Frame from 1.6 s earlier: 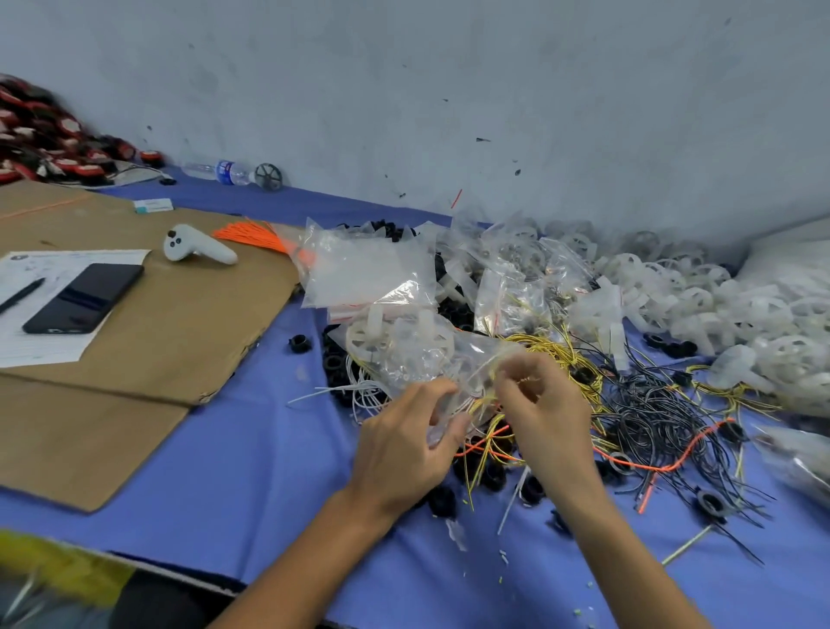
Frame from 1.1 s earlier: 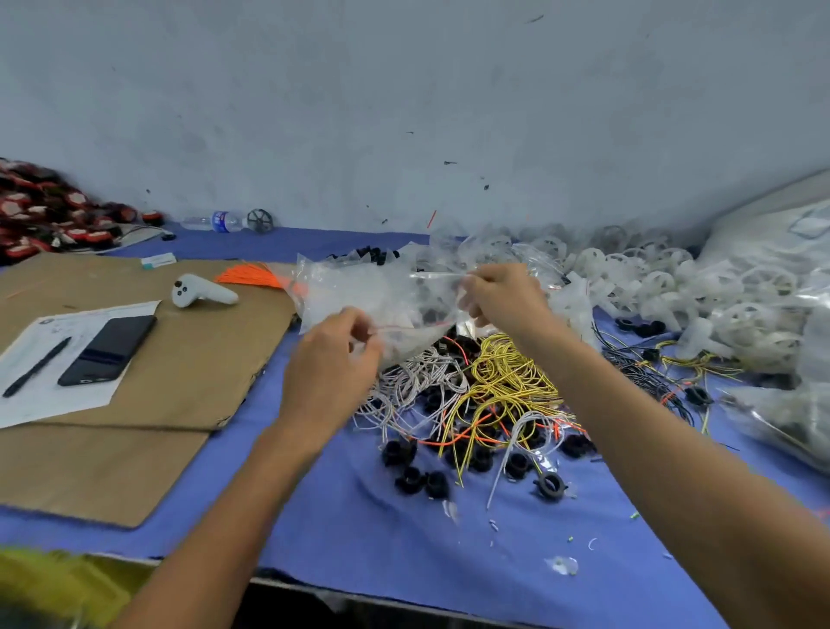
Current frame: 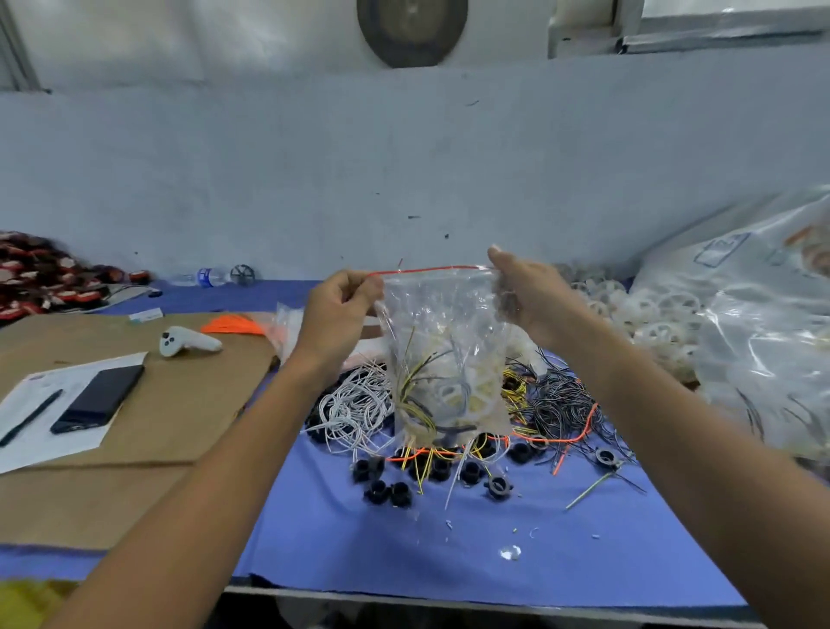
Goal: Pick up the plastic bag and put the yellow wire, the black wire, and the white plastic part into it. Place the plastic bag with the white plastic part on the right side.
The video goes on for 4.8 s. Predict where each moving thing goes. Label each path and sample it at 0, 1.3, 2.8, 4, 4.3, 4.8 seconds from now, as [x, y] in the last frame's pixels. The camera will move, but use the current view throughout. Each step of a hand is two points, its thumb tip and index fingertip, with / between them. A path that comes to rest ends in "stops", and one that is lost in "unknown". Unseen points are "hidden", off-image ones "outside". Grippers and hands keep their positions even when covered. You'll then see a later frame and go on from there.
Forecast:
clear zip bag with red seal: [445, 357] [434, 390] [430, 389] [500, 365] [654, 330] [715, 346]
left hand: [377, 280]/[380, 289] [393, 317]/[397, 325] [402, 319]/[398, 319] [462, 306]/[455, 308] [432, 322]/[431, 314] [379, 393]/[381, 390]
right hand: [489, 249]/[489, 278] [403, 317]/[411, 326] [463, 311]/[468, 311] [456, 389]/[466, 384] [611, 350]/[616, 365] [641, 355]/[645, 339]

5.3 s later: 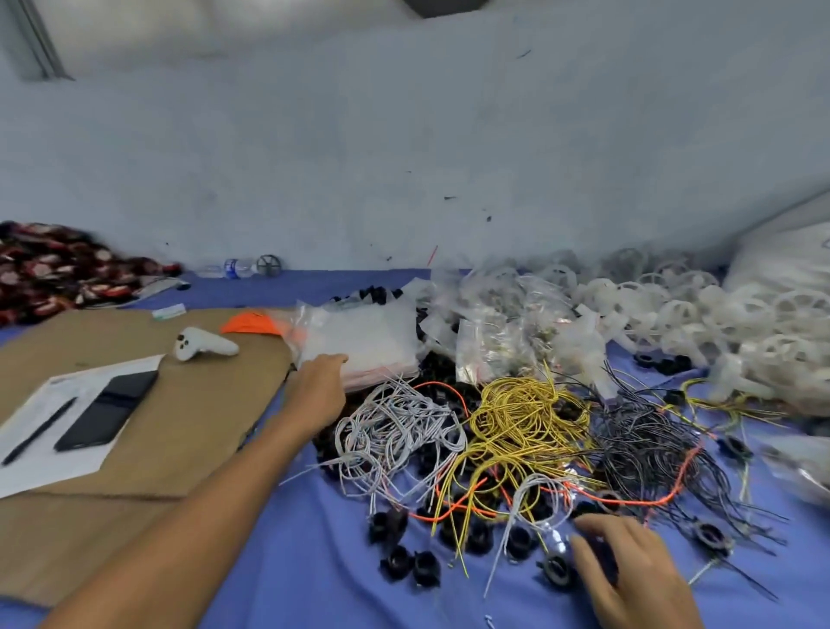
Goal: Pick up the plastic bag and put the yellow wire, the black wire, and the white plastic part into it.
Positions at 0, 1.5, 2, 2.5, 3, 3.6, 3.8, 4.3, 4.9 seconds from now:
clear zip bag: hidden [407, 469] [425, 487] [459, 477] [466, 442] [459, 465] [438, 469] [450, 453] [445, 449]
white wire: hidden hidden hidden hidden hidden [494, 592] [494, 592] [505, 515] [513, 499]
left hand: [330, 380]/[343, 359] [462, 511]/[460, 506] [498, 512]/[516, 500] [455, 441]/[469, 427] [510, 468]/[532, 445] [474, 482]/[516, 448] [428, 432]/[454, 401] [456, 419]/[448, 398] [465, 428]/[468, 393]
right hand: [570, 566]/[571, 543] [585, 555]/[584, 558] [516, 527]/[508, 490] [528, 522]/[521, 521] [464, 498]/[454, 469] [459, 499]/[456, 487] [440, 468]/[428, 480] [552, 467]/[522, 456] [539, 451]/[524, 447]

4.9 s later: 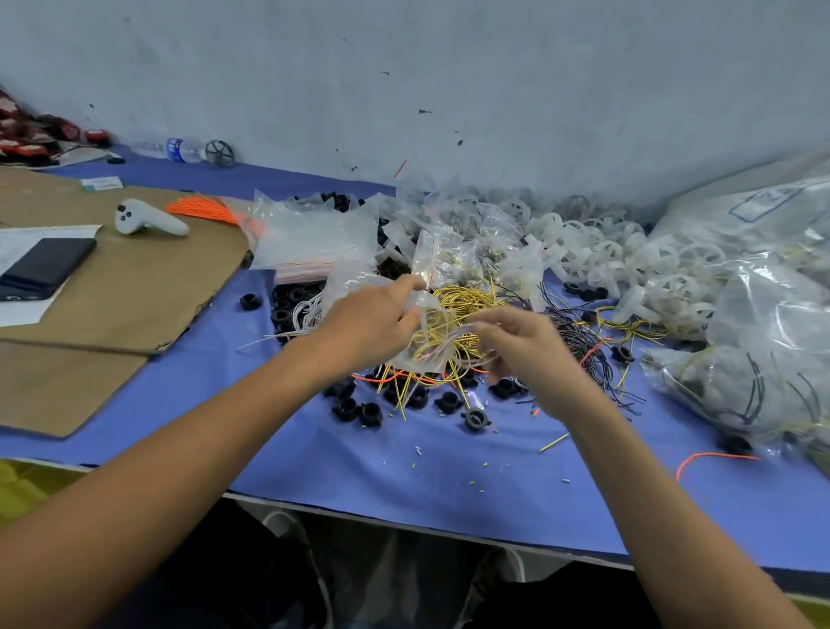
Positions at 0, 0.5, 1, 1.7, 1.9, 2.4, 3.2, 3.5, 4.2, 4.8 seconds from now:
clear zip bag: [399, 322] [396, 307] [370, 304] [380, 318] [382, 318] [388, 325] [363, 313] [370, 322] [388, 334] [386, 338]
yellow wire bundle: hidden hidden hidden [453, 324] [472, 322] [433, 339] [399, 334] [386, 332] [399, 352] [403, 359]
black wire bundle: hidden hidden hidden hidden hidden hidden hidden hidden [548, 343] [496, 347]
left hand: [419, 304]/[425, 278] [424, 307]/[445, 296] [380, 273]/[401, 255] [367, 265]/[379, 258] [369, 265]/[380, 255] [394, 285]/[397, 272] [400, 323]/[421, 305] [379, 309]/[391, 295] [386, 297]/[400, 288] [401, 306]/[409, 300]

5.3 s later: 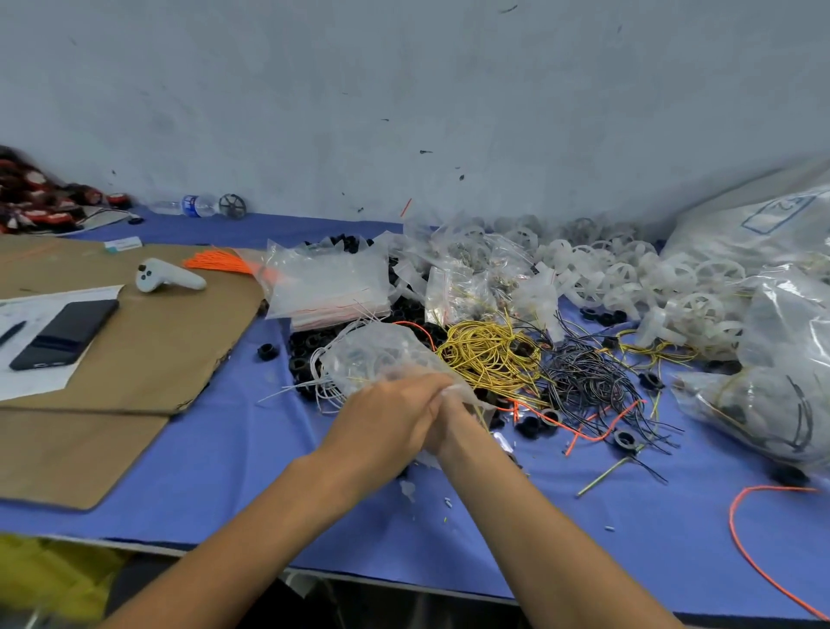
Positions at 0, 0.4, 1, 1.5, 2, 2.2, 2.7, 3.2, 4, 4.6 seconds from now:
clear zip bag: [396, 370] [395, 368] [409, 382] [411, 375] [410, 369] [411, 361] [413, 351] [408, 362] [391, 375] [389, 377]
yellow wire bundle: [426, 402] [426, 399] [426, 393] [430, 389] [427, 380] [425, 373] [426, 362] [430, 376] hidden hidden
white plastic wheel parts: hidden hidden hidden hidden hidden [571, 306] [567, 309] [571, 298] [487, 447] [473, 429]
left hand: [440, 392]/[458, 370] [405, 339]/[414, 325] [412, 341]/[422, 334] [414, 339]/[425, 334] [412, 337]/[425, 327] [410, 334]/[424, 327] [414, 334]/[429, 317] [420, 340]/[435, 334] [430, 352]/[435, 344] [436, 372]/[444, 354]

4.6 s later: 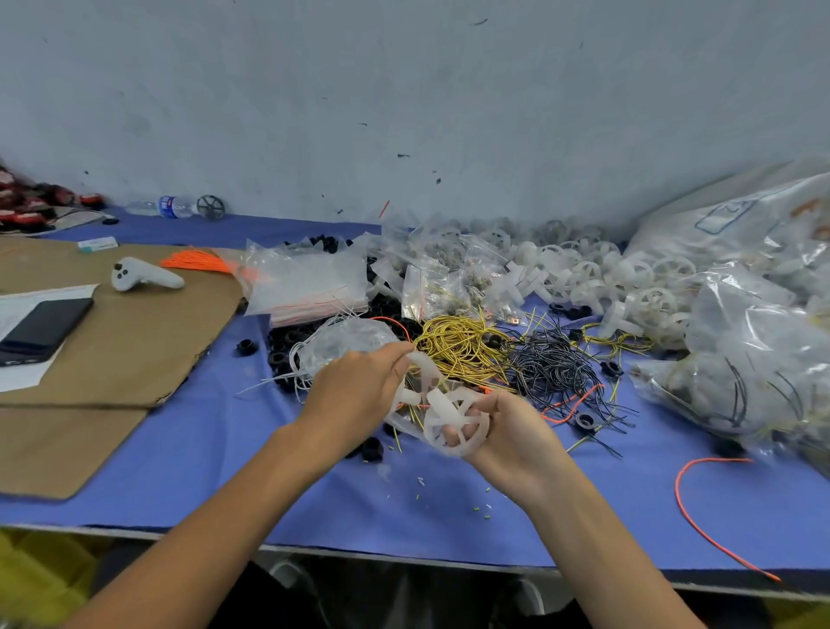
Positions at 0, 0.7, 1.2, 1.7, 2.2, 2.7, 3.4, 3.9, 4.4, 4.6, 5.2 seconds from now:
clear zip bag: [363, 363] [360, 363] [361, 368] [358, 364] [372, 356] [366, 354] [361, 357] [365, 368] [391, 377] [396, 384] [372, 376]
yellow wire bundle: hidden hidden hidden hidden [391, 365] [386, 366] [381, 367] [389, 378] [401, 384] [400, 377] [400, 355]
white plastic wheel parts: [441, 409] [360, 361] [345, 350] [342, 345] [344, 324] [340, 321] [339, 323] [343, 331] hidden hidden hidden
small clear packet of parts: [433, 292] [433, 292] [433, 292] [433, 292] [424, 291] [432, 291] [466, 277] [497, 259] [499, 374] [435, 382] hidden
left hand: [407, 357]/[415, 342] [410, 379]/[434, 350] [386, 361]/[416, 325] [391, 350]/[406, 330] [387, 339]/[402, 319] [387, 335]/[401, 315] [384, 342]/[395, 317] [387, 340]/[404, 327] [384, 319]/[396, 312] [399, 336]/[408, 326] [374, 337]/[385, 321]
right hand: [469, 406]/[435, 387] [396, 373]/[377, 368] [402, 384]/[394, 412] [402, 418]/[379, 426] [418, 300]/[406, 296] [421, 261]/[418, 262] [455, 257]/[454, 243] [499, 215]/[485, 232] [489, 388]/[479, 375] [426, 402]/[412, 391] [377, 388]/[377, 378]

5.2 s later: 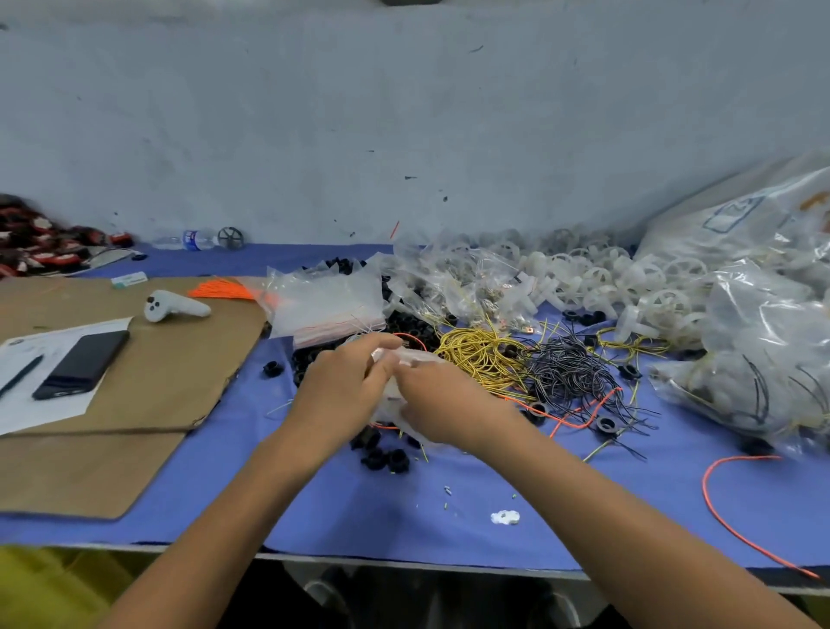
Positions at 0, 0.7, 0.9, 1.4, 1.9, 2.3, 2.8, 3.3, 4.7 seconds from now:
clear zip bag: [396, 389] [382, 328] [409, 310] [425, 337] [413, 388] stops
yellow wire bundle: [421, 367] [420, 340] [438, 316] [442, 365] [430, 410] stops
black plastic ring: hidden [433, 365] [448, 345] [444, 395] [438, 438] [439, 439] hidden hidden hidden
white plastic wheel parts: hidden [392, 351] [411, 344] [418, 376] [409, 423] stops
left hand: [396, 352]/[405, 337] [314, 265]/[292, 273] [353, 284]/[342, 277] [374, 277]/[376, 287] [453, 308]/[449, 303] [450, 311]/[445, 301] [451, 307]/[449, 311] [452, 311]/[452, 312] [436, 319]/[435, 321]
right hand: [400, 400]/[400, 391] [410, 257]/[394, 255] [428, 218]/[414, 215] [490, 282]/[488, 290] [462, 306]/[467, 317] [464, 307]/[464, 312] [469, 315]/[467, 317] stops

